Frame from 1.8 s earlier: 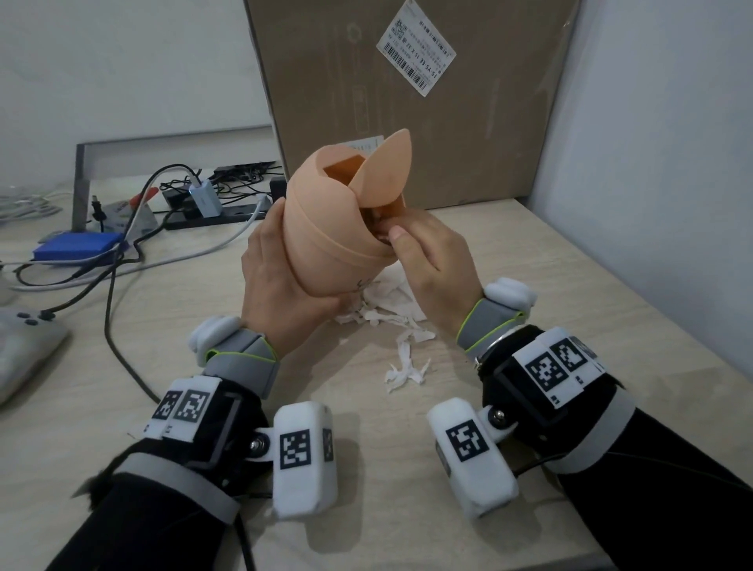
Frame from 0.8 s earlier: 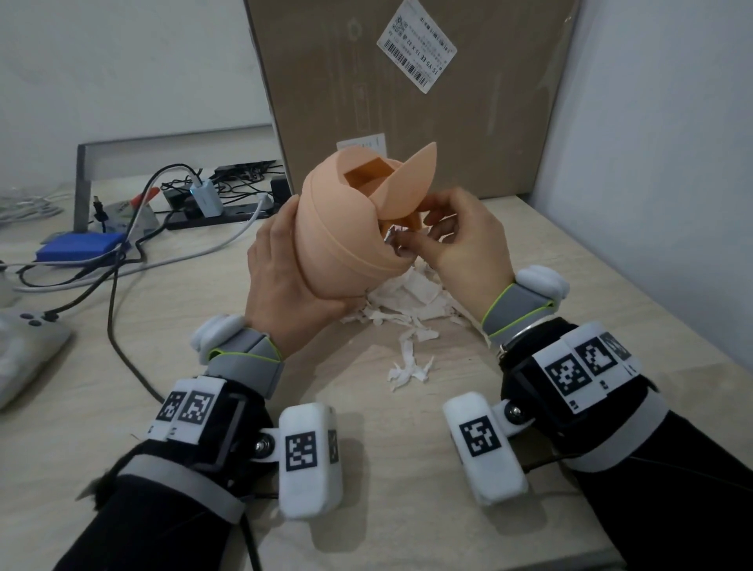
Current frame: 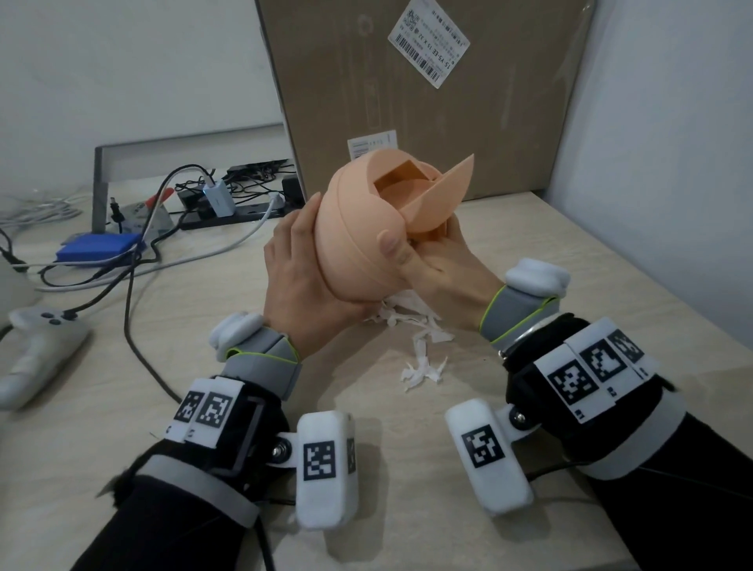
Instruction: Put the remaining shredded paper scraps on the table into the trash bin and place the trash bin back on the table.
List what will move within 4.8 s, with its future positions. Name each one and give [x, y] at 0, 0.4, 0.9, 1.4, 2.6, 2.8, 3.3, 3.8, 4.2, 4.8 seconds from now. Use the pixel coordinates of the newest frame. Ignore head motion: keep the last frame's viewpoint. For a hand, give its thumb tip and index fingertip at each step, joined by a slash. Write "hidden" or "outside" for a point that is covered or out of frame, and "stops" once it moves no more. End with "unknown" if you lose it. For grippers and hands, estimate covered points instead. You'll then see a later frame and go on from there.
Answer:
peach swing-lid trash bin: [372, 226] [360, 221] [332, 209] [304, 207] [346, 218] [355, 219] [351, 219] [350, 219] [373, 226] [288, 207]
large bunch of white torn paper: [412, 305] [412, 305] [412, 305] [393, 285] [401, 218] [398, 211] [413, 213] [405, 227] [359, 200] [315, 173]
left hand: [380, 306]/[314, 199] [374, 297]/[301, 201] [366, 270]/[271, 197] [345, 262]/[241, 203] [360, 286]/[280, 202] [375, 290]/[297, 200] [368, 291]/[293, 200] [366, 288]/[291, 198] [382, 297]/[318, 202] [333, 256]/[227, 206]
right hand: [387, 236]/[381, 243] [468, 183]/[411, 214] [502, 216]/[511, 282] [429, 251]/[439, 250] [419, 202]/[431, 203] [398, 216]/[393, 217] [409, 211]/[400, 244] [415, 213]/[413, 206] [382, 222]/[370, 206] [418, 252]/[423, 334]

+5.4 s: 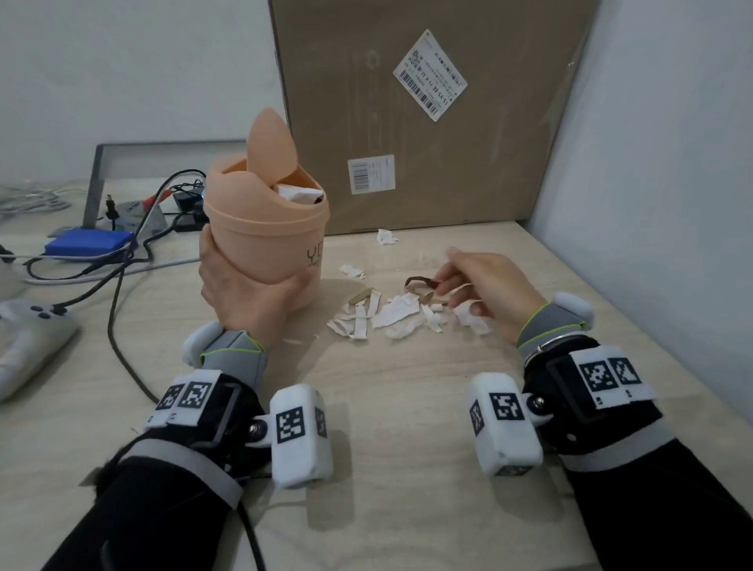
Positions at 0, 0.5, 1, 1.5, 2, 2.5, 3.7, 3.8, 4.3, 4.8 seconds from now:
peach swing-lid trash bin: [268, 227] [266, 229] [267, 232] [275, 233] [320, 233] [367, 239] [359, 237] [372, 240] [354, 236] [335, 232]
bunch of white and brown paper strips: [394, 313] [393, 311] [368, 306] [358, 295] [422, 242] [445, 227] [407, 247] [406, 245] [400, 239] [386, 221]
left hand: [308, 265]/[210, 223] [302, 269]/[206, 225] [304, 268]/[209, 228] [308, 271]/[216, 226] [332, 286]/[263, 212] [363, 310]/[307, 216] [365, 306]/[304, 213] [369, 315]/[315, 215] [368, 302]/[300, 215] [362, 293]/[279, 220]
right hand: [450, 248]/[438, 277] [444, 263]/[441, 286] [343, 292]/[387, 260] [352, 303]/[360, 291] [416, 235]/[421, 233] [439, 215]/[440, 205] [403, 235]/[391, 235] [415, 237]/[412, 229] [403, 226]/[381, 234] [397, 234]/[403, 232]

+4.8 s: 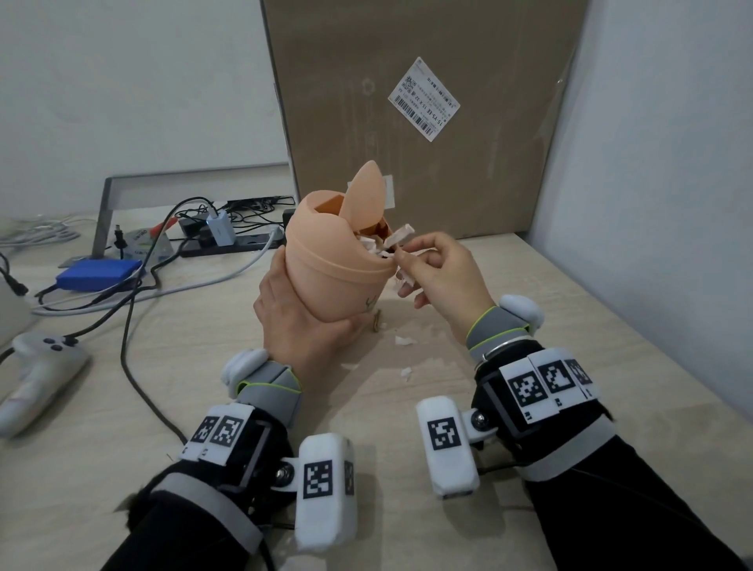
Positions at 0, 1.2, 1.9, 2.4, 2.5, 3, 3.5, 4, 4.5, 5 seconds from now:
peach swing-lid trash bin: [338, 255] [333, 251] [232, 252] [210, 252] [210, 252] [218, 252] [188, 248] [202, 249] [223, 249] [222, 247]
bunch of white and brown paper strips: [387, 243] [371, 241] [254, 213] [233, 212] [233, 213] [241, 214] [213, 208] [225, 210] [250, 216] [249, 215]
small bunch of white paper scraps: hidden [401, 341] [383, 326] [340, 292] [340, 292] [340, 292] [340, 292] [340, 292] [393, 330] [404, 337]
left hand: [366, 314]/[283, 245] [359, 309]/[276, 238] [276, 282]/[179, 260] [259, 280]/[159, 264] [259, 282]/[158, 263] [261, 282]/[164, 258] [236, 272]/[139, 258] [247, 272]/[151, 254] [261, 277]/[170, 252] [259, 275]/[170, 250]
right hand: [398, 255]/[404, 253] [454, 214]/[404, 251] [403, 271]/[389, 312] [377, 281]/[355, 307] [354, 290]/[329, 316] [383, 282]/[363, 299] [294, 304]/[288, 283] [345, 313]/[342, 313] [336, 318]/[341, 300] [365, 266]/[375, 244]

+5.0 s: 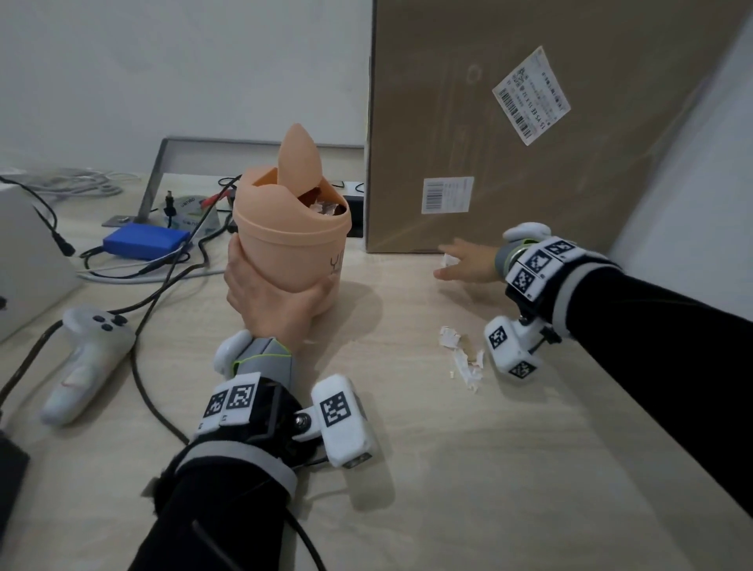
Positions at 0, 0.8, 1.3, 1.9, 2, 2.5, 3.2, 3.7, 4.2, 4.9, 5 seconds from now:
peach swing-lid trash bin: [291, 238] [310, 243] [336, 247] [373, 255] [388, 256] [457, 269] [460, 268] [447, 268] [420, 272] [410, 270] [412, 271]
bunch of white and brown paper strips: [325, 206] [343, 209] [369, 216] [411, 236] [428, 244] hidden hidden hidden hidden hidden hidden
small bunch of white paper scraps: [464, 358] [456, 350] [451, 345] [481, 321] [491, 304] [519, 269] [501, 274] hidden hidden hidden hidden
pinch of tiny white paper bits: hidden hidden hidden hidden [616, 423] [616, 423] [616, 423] [616, 423] [616, 423] [616, 423] [621, 454]
left hand: [327, 275]/[235, 234] [345, 283]/[255, 236] [366, 290]/[282, 235] [387, 304]/[316, 232] [401, 310]/[332, 231] [454, 337]/[403, 237] [459, 339]/[411, 236] [451, 335]/[396, 240] [438, 327]/[363, 243] [427, 323]/[355, 245] [429, 323]/[356, 245]
right hand: [433, 275]/[441, 250] [458, 369]/[461, 306] [445, 373]/[434, 349] [478, 315]/[482, 303] [487, 294]/[498, 285] [529, 248]/[543, 253] [540, 262]/[491, 275] [505, 281]/[480, 283] [476, 326]/[470, 293] [521, 326]/[510, 358] [508, 333]/[498, 362]

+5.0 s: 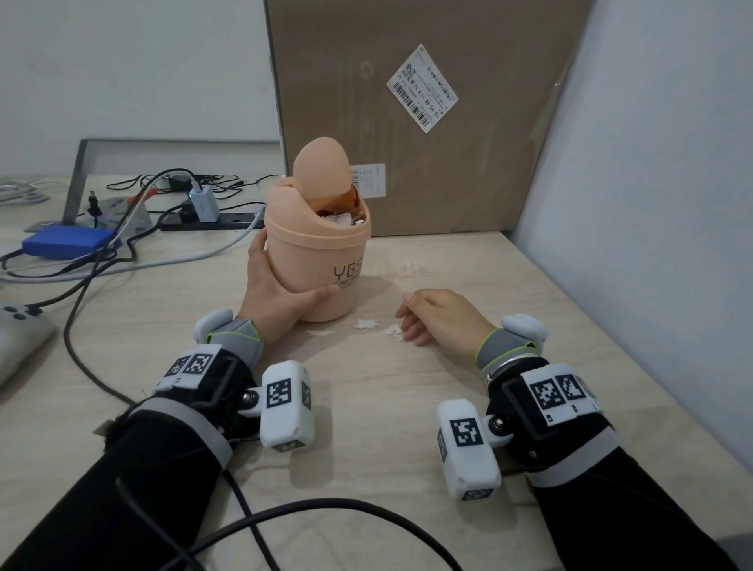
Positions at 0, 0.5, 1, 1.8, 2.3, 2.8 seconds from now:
peach swing-lid trash bin: [318, 245] [317, 246] [319, 245] [383, 253] [374, 254] [384, 250]
pinch of tiny white paper bits: [389, 328] [361, 328] [375, 306] [410, 249] [403, 250] hidden
left hand: [334, 289]/[267, 226] [335, 288]/[268, 227] [337, 288]/[269, 226] [381, 312]/[336, 222] [377, 307]/[327, 227] [361, 290]/[307, 237]
right hand: [405, 293]/[398, 319] [370, 343]/[353, 305] [375, 335]/[368, 332] [415, 238]/[414, 230] [427, 234]/[413, 234] [404, 254]/[407, 236]

